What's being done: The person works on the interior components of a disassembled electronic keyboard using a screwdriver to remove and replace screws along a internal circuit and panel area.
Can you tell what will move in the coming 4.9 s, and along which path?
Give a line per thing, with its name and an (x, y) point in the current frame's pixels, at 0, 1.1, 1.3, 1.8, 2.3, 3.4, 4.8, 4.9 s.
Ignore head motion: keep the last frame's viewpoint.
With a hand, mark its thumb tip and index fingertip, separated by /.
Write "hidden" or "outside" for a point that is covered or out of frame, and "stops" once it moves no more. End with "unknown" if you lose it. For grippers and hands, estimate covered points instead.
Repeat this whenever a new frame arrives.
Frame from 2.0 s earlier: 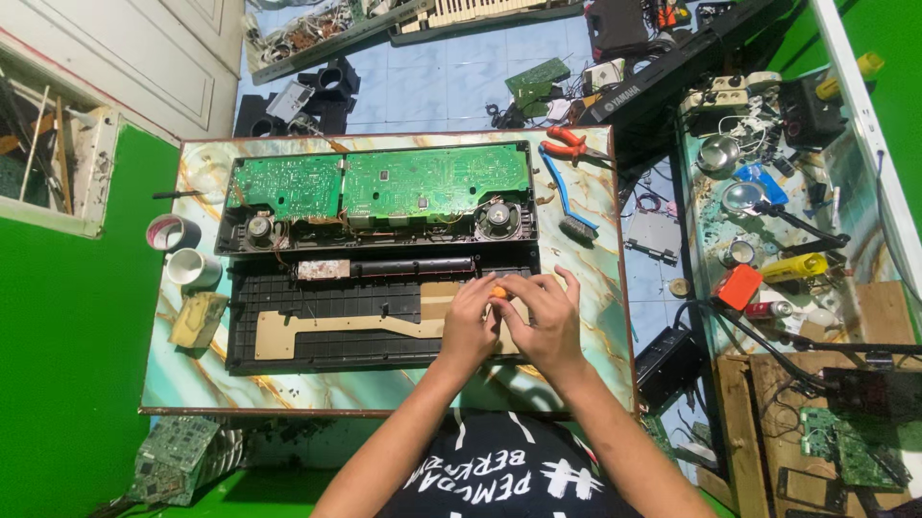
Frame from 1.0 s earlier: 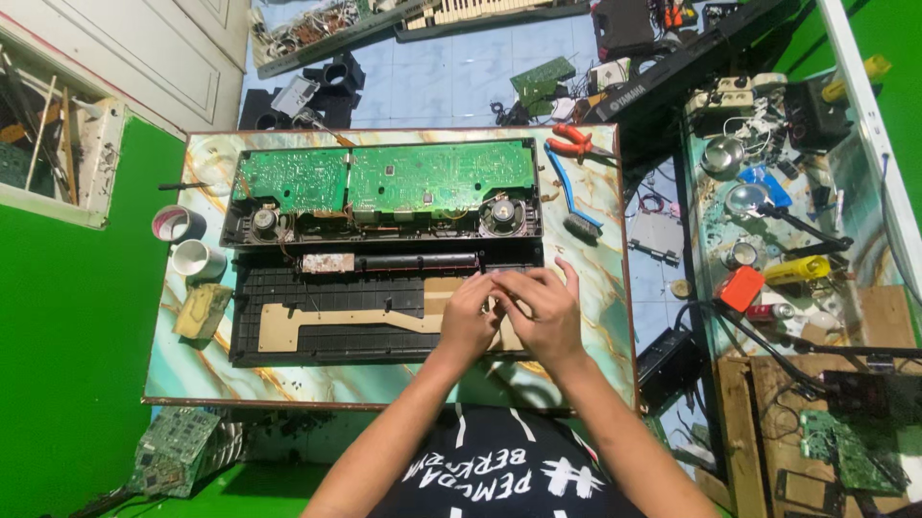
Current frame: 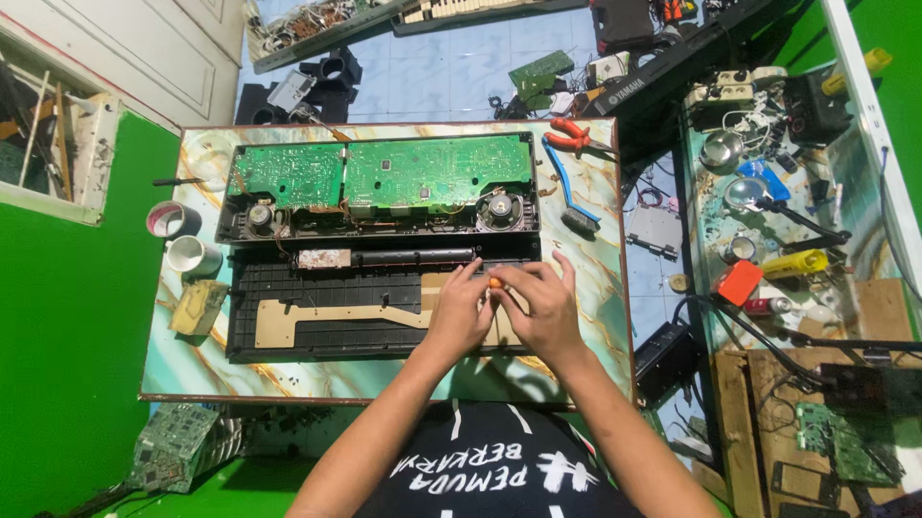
orange and black screwdriver: (496, 285) (489, 290) (489, 287) (485, 289) (491, 288) (423, 300) (286, 366) (296, 366)
left hand: (493, 297)/(498, 281) (490, 297)/(489, 279) (488, 298)/(490, 280) (486, 302)/(491, 278) (483, 309)/(492, 282) (440, 312)/(448, 295) (281, 394)/(274, 397) (287, 396)/(288, 391)
right hand: (496, 293)/(495, 274) (492, 297)/(486, 277) (490, 296)/(485, 270) (488, 295)/(481, 277) (501, 298)/(488, 278) (485, 354)/(478, 343) (310, 406)/(311, 398) (315, 405)/(318, 398)

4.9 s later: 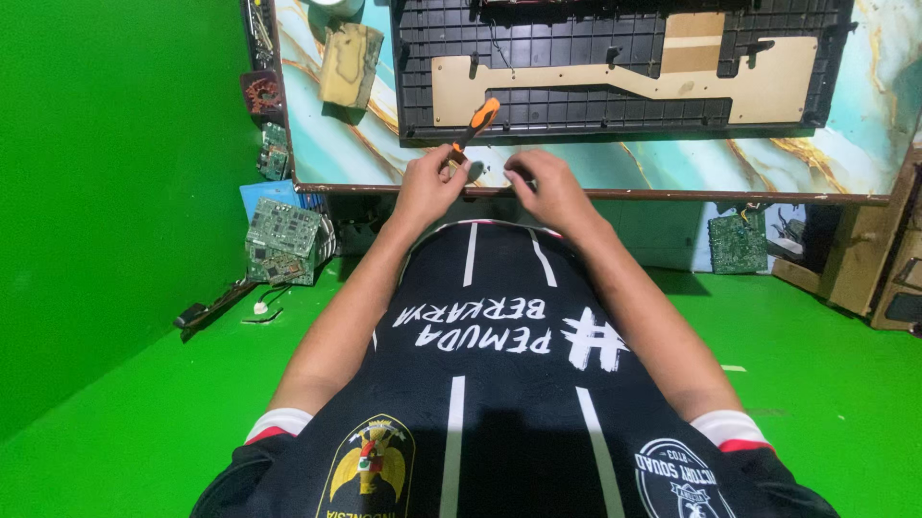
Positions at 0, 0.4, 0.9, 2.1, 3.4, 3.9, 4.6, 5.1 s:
orange and black screwdriver: (470, 131) (495, 138) (497, 139) (608, 74) (708, 35) (719, 33) stops
left hand: (464, 166)/(460, 162) (485, 168)/(478, 149) (472, 157)/(476, 145) (607, 122)/(606, 131) (698, 67)/(694, 69) (708, 63)/(712, 58) stops
right hand: (508, 176)/(510, 168) (505, 168)/(509, 157) (505, 162)/(507, 154) (630, 137)/(629, 126) (736, 57)/(737, 58) (735, 57)/(743, 60) (739, 54)/(746, 55) (742, 50)/(748, 51)

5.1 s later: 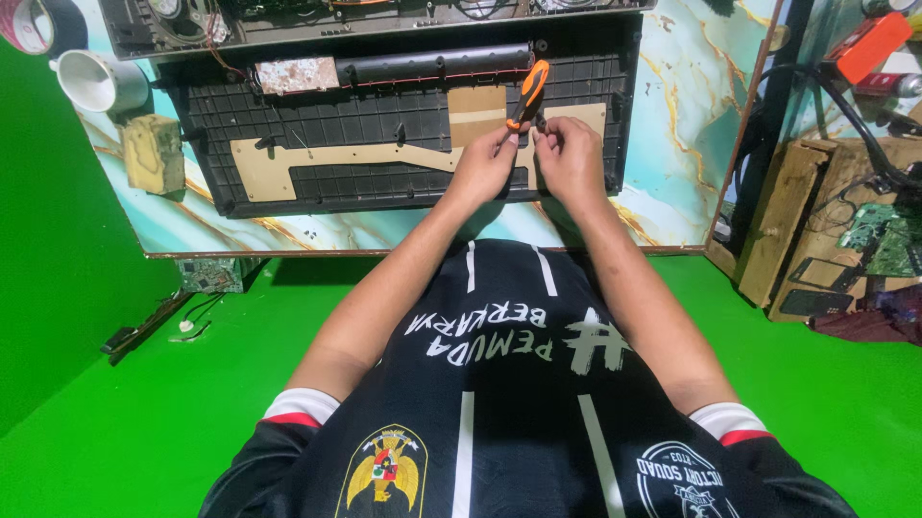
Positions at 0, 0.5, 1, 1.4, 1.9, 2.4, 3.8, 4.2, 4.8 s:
orange and black screwdriver: (526, 102) (525, 103) (526, 104) (525, 103) (522, 120) (631, 207) (627, 211) (627, 205) (632, 203)
left hand: (515, 137)/(526, 127) (514, 138)/(525, 128) (516, 138)/(526, 127) (515, 140)/(522, 129) (496, 157)/(498, 157) (505, 211)/(533, 189) (524, 134)/(522, 123) stops
right hand: (539, 132)/(546, 131) (538, 137)/(546, 140) (538, 136)/(545, 139) (542, 138)/(547, 137) (525, 178)/(526, 157) (544, 209)/(544, 197) (545, 145)/(549, 138) stops

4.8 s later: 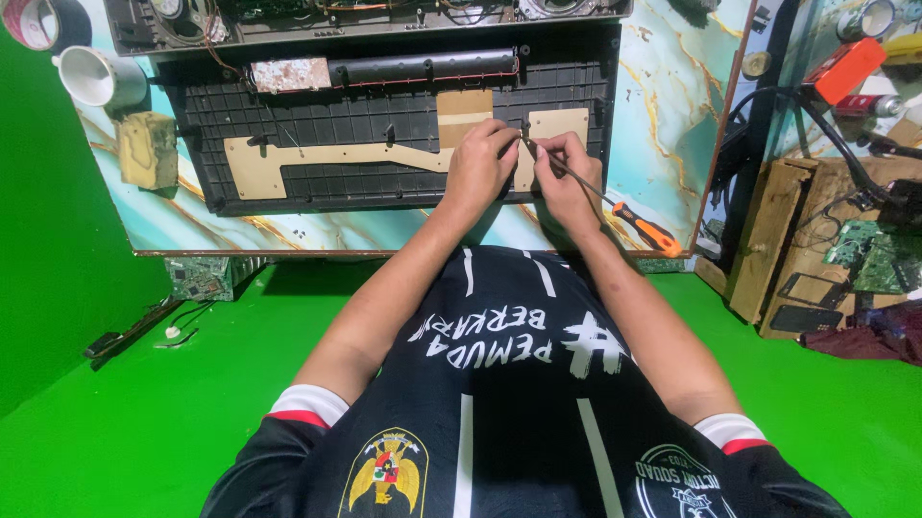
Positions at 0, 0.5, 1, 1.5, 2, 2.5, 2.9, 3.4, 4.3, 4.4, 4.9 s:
orange and black screwdriver: (624, 213) (603, 173) (610, 166) (612, 165) (583, 140) (568, 153) (532, 162) (529, 165) (513, 168) (520, 169) (521, 140)
left hand: (517, 144)/(516, 132) (512, 146)/(514, 134) (511, 145)/(511, 134) (510, 144)/(510, 133) (512, 145)/(509, 134) (555, 202)/(545, 142) (518, 172)/(531, 130) (516, 170)/(535, 137) (530, 171)/(554, 134) (518, 172)/(547, 125) (512, 155)/(519, 129)
right hand: (541, 152)/(544, 148) (529, 139)/(538, 142) (529, 138)/(538, 140) (526, 141)/(534, 137) (523, 133)/(531, 135) (513, 153)/(516, 132) (561, 155)/(553, 123) (542, 178)/(526, 149) (514, 186)/(495, 142) (519, 181)/(500, 148) (516, 156)/(516, 124)

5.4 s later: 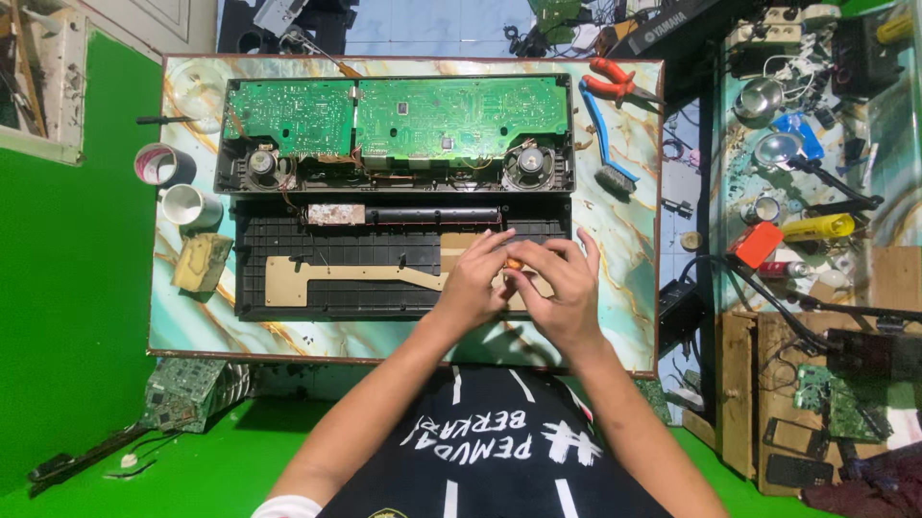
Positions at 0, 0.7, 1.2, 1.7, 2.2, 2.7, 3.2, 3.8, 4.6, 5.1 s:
orange and black screwdriver: (511, 266) (509, 256) (518, 262) (508, 269) (512, 265) (512, 263) (508, 267) (508, 263) (511, 263) (480, 271)
left hand: (512, 280)/(516, 255) (512, 273)/(516, 261) (507, 274)/(516, 258) (503, 277)/(511, 259) (501, 274)/(509, 264) (501, 271)/(512, 257) (500, 273)/(509, 261) (502, 271)/(508, 262) (503, 272)/(512, 253) (487, 286)/(493, 266)

